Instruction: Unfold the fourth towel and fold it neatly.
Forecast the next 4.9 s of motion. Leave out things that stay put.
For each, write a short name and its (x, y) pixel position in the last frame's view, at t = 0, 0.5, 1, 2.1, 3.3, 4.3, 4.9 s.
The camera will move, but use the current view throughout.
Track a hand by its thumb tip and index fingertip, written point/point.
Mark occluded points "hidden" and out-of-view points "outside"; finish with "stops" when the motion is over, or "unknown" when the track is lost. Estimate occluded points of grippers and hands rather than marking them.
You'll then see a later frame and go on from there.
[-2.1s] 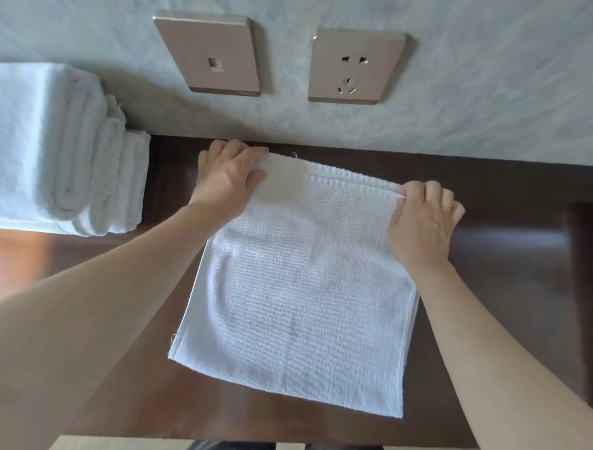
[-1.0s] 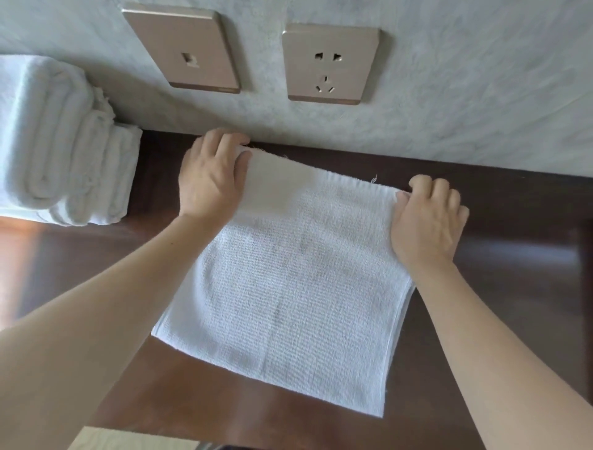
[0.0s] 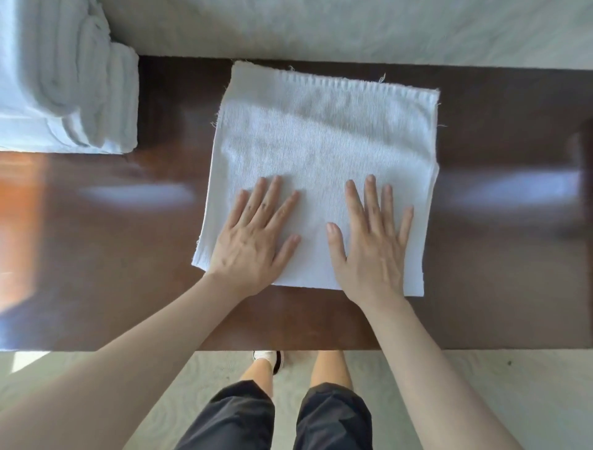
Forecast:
thin smooth white towel: (322, 178) (321, 177) (326, 132) (329, 127) (28, 36) outside outside
left hand: (295, 233)/(291, 192) (236, 258)/(239, 252) (241, 59)/(231, 70) (300, 109)/(294, 77) outside outside outside
right hand: (332, 223)/(353, 183) (345, 277)/(356, 263) (377, 90)/(405, 105) (353, 126)/(365, 91) outside outside outside

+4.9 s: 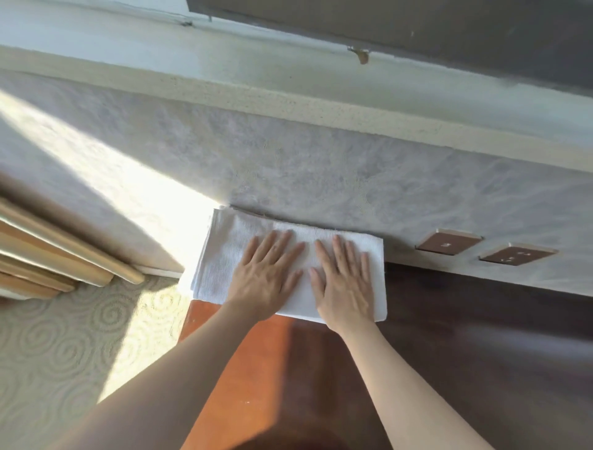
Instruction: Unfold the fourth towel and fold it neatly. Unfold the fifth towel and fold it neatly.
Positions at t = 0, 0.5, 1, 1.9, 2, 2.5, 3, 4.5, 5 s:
left hand: (299, 268)/(298, 242) (309, 259)/(295, 227) outside outside outside outside outside outside outside
right hand: (314, 269)/(322, 242) (413, 277)/(424, 259) outside outside outside outside outside outside outside

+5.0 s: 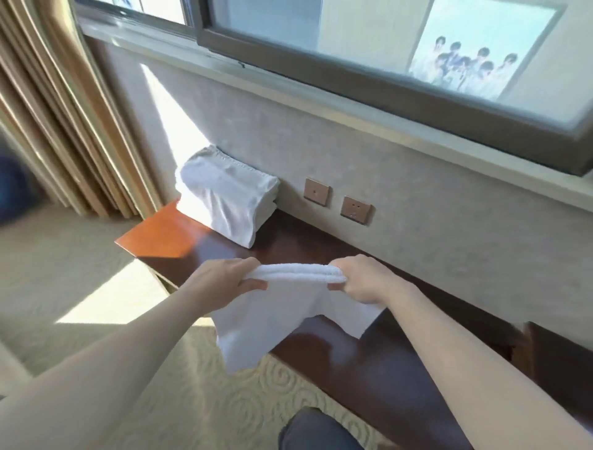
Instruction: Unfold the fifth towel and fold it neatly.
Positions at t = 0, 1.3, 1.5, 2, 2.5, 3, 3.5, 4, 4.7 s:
fluffy white terry towel: (289, 299) (215, 141) (226, 118) (222, 167) (216, 158) (222, 171) stops
left hand: (266, 284)/(252, 272) (190, 130)/(189, 120) (198, 110)/(189, 100) (188, 168)/(192, 161) (180, 150)/(180, 152) (185, 147)/(183, 160) (186, 147)/(179, 159) (196, 141)/(196, 159) (197, 141)/(197, 152)
right hand: (331, 284)/(335, 286) (228, 133)/(235, 137) (239, 118)/(241, 116) (231, 195)/(238, 172) (222, 163)/(243, 168) (252, 173)/(263, 196) (253, 170)/(267, 190) (251, 168)/(254, 179) (254, 172)/(262, 177)

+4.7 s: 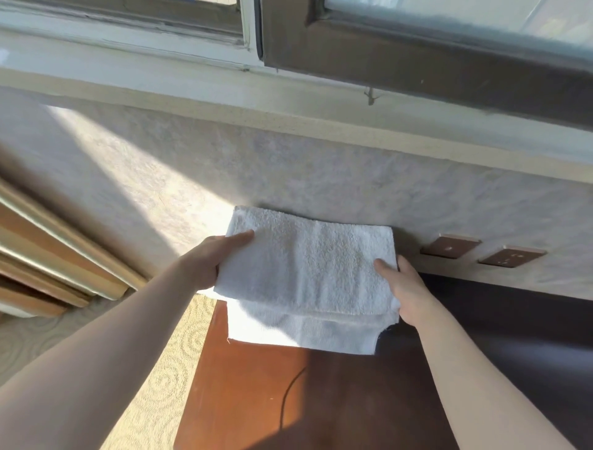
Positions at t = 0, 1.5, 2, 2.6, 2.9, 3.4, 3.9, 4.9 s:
thin smooth white towel: (304, 334) (304, 334) (304, 334) (304, 334) (304, 334) (304, 334) (311, 292) (316, 292)
fluffy white terry towel: (310, 264) (312, 262) (311, 263) (312, 263) (308, 322) (297, 398) (295, 405) (295, 405)
left hand: (256, 237)/(256, 251) (245, 249)/(226, 253) (242, 280)/(234, 288) (244, 255)/(241, 261) (227, 326)/(236, 326) (232, 407)/(228, 416) (251, 320)/(236, 312) (234, 271)/(232, 265)
right hand: (374, 258)/(376, 256) (380, 256)/(385, 269) (379, 268)/(384, 279) (385, 268)/(385, 272) (393, 344)/(392, 331) (362, 420)/(367, 390) (367, 335)/(367, 332) (403, 283)/(396, 276)

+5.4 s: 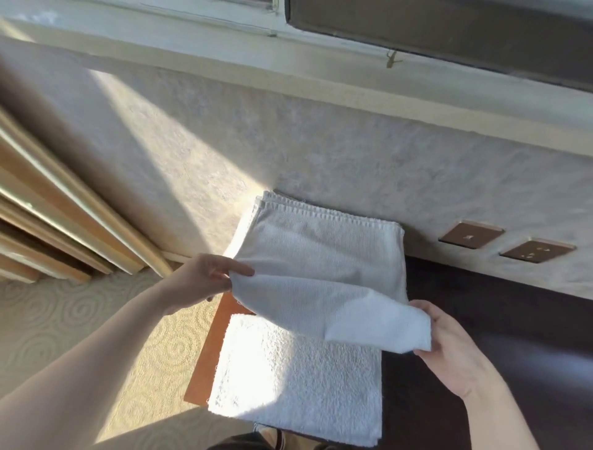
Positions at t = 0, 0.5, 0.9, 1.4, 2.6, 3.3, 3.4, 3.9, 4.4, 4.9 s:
thin smooth white towel: (324, 276) (324, 264) (325, 254) (322, 251) (328, 240) (326, 242) (327, 244) (327, 244) (327, 244) hidden
fluffy white terry towel: (298, 382) (298, 382) (298, 382) (298, 382) (298, 382) (298, 382) (298, 382) (301, 375) (319, 347) (334, 237)
left hand: (234, 288)/(252, 277) (241, 251)/(241, 270) (250, 220)/(254, 235) (261, 228)/(253, 236) (324, 233)/(325, 213) (281, 224)/(276, 200) (260, 230)/(249, 212) (254, 316)/(230, 333) (260, 306)/(254, 300) (279, 185)/(278, 191)
right hand: (408, 322)/(400, 310) (411, 295)/(399, 287) (397, 256)/(390, 251) (391, 238)/(387, 250) (331, 235)/(334, 216) (391, 246)/(404, 231) (417, 265)/(419, 263) (362, 345)/(373, 358) (400, 322)/(407, 324) (409, 212)/(417, 217)

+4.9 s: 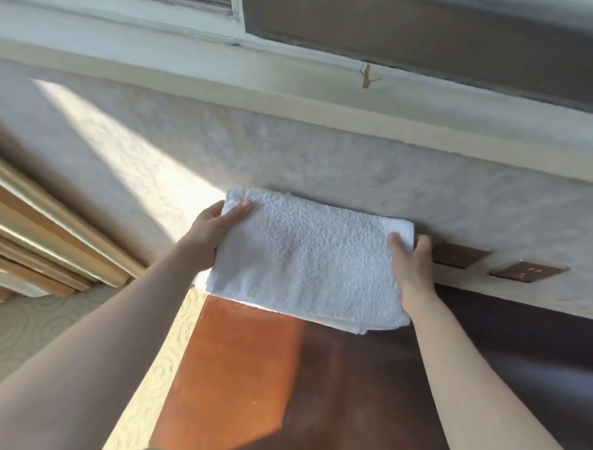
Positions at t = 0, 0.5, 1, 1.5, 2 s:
fluffy white terry towel: (313, 260) (307, 263) (311, 265) (310, 266) (317, 271)
left hand: (251, 205)/(252, 211) (255, 209)/(233, 202) (282, 242)/(286, 220) (285, 249)/(283, 219) (280, 252)/(281, 222)
right hand: (394, 232)/(402, 237) (384, 243)/(397, 250) (350, 251)/(357, 229) (343, 259)/(353, 234) (372, 269)/(389, 244)

